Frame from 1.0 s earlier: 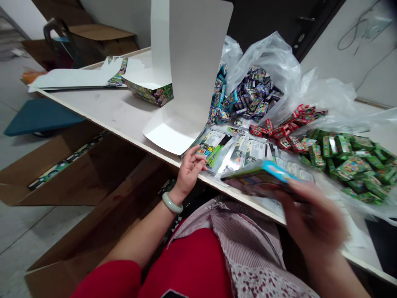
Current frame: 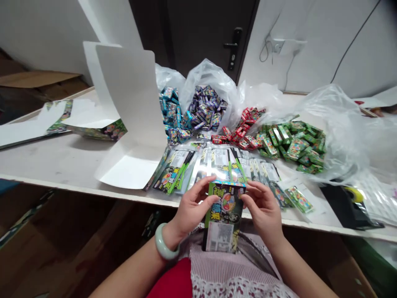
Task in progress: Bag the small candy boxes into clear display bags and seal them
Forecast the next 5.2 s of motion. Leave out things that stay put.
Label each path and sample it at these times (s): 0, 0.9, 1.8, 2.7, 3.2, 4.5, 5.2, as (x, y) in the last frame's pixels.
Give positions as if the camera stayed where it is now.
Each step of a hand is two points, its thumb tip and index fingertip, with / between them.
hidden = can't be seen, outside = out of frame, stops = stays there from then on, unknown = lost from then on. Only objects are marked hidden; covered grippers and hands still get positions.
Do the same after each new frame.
filled printed display bag: (223, 217) (231, 209) (229, 207) (231, 200) (233, 199) (239, 200) (232, 200)
left hand: (217, 197)/(215, 179) (230, 182)/(226, 182) (222, 190)/(223, 188) (219, 174)/(220, 174) (222, 175)/(221, 174) (234, 177)/(233, 180) (236, 181)/(231, 179)
right hand: (243, 195)/(247, 185) (239, 183)/(241, 183) (244, 193)/(241, 190) (308, 181)/(304, 180) (312, 188)/(311, 190) (244, 174)/(247, 177) (235, 175)/(239, 178)

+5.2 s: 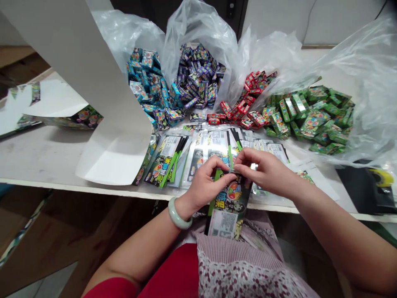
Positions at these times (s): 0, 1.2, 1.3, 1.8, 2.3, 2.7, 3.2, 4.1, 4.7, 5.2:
filled printed display bag: (229, 204) (126, 145) (127, 144) (126, 140) stops
clear display bag with printed card: (219, 154) (219, 154) (219, 154) (219, 154) (227, 160) (230, 154) (224, 168) (216, 167) (215, 188) (226, 201)
left hand: (236, 176)/(228, 174) (138, 158)/(142, 148) (138, 158)/(141, 147) (212, 176)/(214, 157) (222, 180)/(226, 160) (219, 162)/(211, 139) (220, 160)/(229, 147) (212, 148)/(216, 146) (208, 163)/(207, 153) (214, 175)/(212, 159)
right hand: (234, 168)/(239, 172) (210, 193)/(210, 198) (210, 192)/(210, 198) (234, 147)/(237, 139) (230, 146)/(235, 130) (241, 126)/(239, 121) (240, 155)/(240, 153) (230, 169)/(230, 167) (228, 199)/(227, 191) (246, 178)/(254, 162)

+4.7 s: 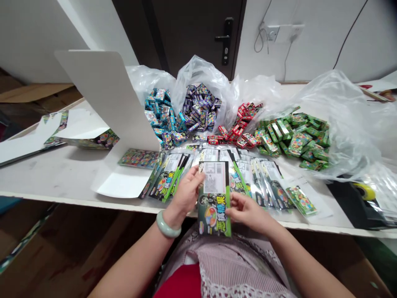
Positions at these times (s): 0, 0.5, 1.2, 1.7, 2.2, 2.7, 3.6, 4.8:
clear display bag with printed card: (215, 199) (223, 209) (223, 214) (219, 214) (218, 216) (216, 217) (219, 211) (221, 213)
left hand: (208, 176)/(208, 168) (213, 186)/(212, 173) (212, 191)/(216, 184) (211, 187)/(211, 188) (214, 186)/(212, 186) (210, 196)/(210, 195) (208, 182)/(211, 185) (217, 189)/(219, 189)
right hand: (226, 209)/(225, 203) (240, 189)/(247, 176) (239, 190)/(234, 194) (236, 187)/(236, 186) (227, 189)/(228, 188) (229, 199)/(226, 197) (291, 180)/(287, 173) (225, 185)/(230, 189)

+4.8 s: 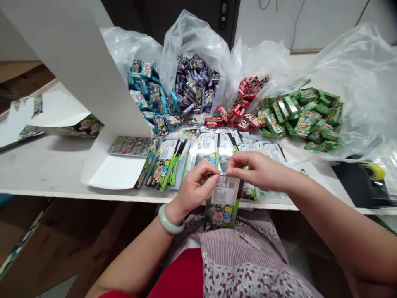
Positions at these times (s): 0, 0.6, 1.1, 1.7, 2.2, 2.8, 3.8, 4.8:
clear display bag with printed card: (222, 202) (221, 202) (194, 171) (196, 163) (206, 158) (216, 155) (215, 169) (216, 173)
green candy box: hidden hidden (282, 124) (284, 129) (257, 147) (255, 151) (249, 167) (245, 171)
left hand: (218, 177)/(219, 177) (221, 179)/(218, 174) (178, 142)/(174, 138) (181, 154)/(171, 147) (185, 159)/(177, 147) (207, 170)/(211, 141) (204, 187)/(210, 154) (206, 192)/(213, 160)
right hand: (226, 172)/(232, 177) (221, 175)/(224, 172) (286, 126)/(282, 125) (294, 129)/(291, 127) (265, 150)/(265, 134) (258, 166)/(250, 142) (253, 180)/(238, 160) (248, 184)/(235, 159)

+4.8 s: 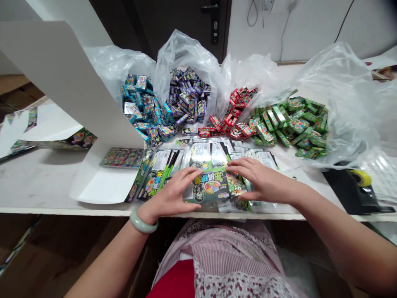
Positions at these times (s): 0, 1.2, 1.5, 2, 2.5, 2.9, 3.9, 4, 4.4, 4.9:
clear display bag with printed card: (208, 185) (185, 168) (192, 172) (196, 176) (198, 181) (195, 178) (168, 171) (169, 171) (180, 171) (184, 175)
red candy box: (245, 129) (244, 131) (234, 160) (235, 163) (224, 177) (219, 174) hidden hidden hidden hidden
purple candy box: hidden hidden hidden hidden hidden hidden (196, 133) (205, 141) (214, 146) (227, 154)
left hand: (198, 205)/(204, 172) (182, 182)/(179, 159) (188, 189)/(186, 164) (190, 192)/(190, 167) (191, 202)/(195, 172) (191, 199)/(189, 170) (166, 189)/(157, 165) (167, 189)/(160, 166) (177, 189)/(172, 165) (181, 193)/(179, 168)
right hand: (239, 196)/(226, 172) (249, 131)/(246, 131) (240, 150)/(242, 146) (236, 176)/(230, 153) (234, 185)/(216, 172) (217, 187)/(209, 165) (195, 129)/(196, 132) (206, 137)/(204, 134) (221, 156)/(209, 157) (227, 166)/(223, 148)

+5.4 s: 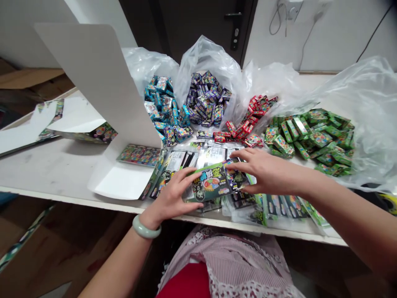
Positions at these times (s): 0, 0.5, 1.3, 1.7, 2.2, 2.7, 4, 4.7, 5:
clear display bag with printed card: (209, 183) (209, 186) (199, 179) (181, 186) (179, 180) (204, 177) (220, 184) (240, 235) (240, 239)
blue candy box: hidden hidden hidden (174, 111) (203, 132) (239, 172) (235, 172) (235, 198) (236, 203)
left hand: (201, 204)/(203, 174) (202, 207)/(204, 176) (195, 203)/(191, 173) (178, 213)/(170, 177) (175, 202)/(169, 174) (196, 195)/(197, 170) (215, 207)/(209, 176) (230, 224)/(229, 195) (229, 227)/(231, 203)
right hand: (243, 186)/(225, 170) (247, 193)/(226, 177) (222, 156)/(215, 150) (174, 118)/(173, 109) (207, 126)/(206, 124) (239, 176)/(240, 157) (236, 187)/(232, 170) (245, 211)/(241, 206) (249, 216)/(244, 206)

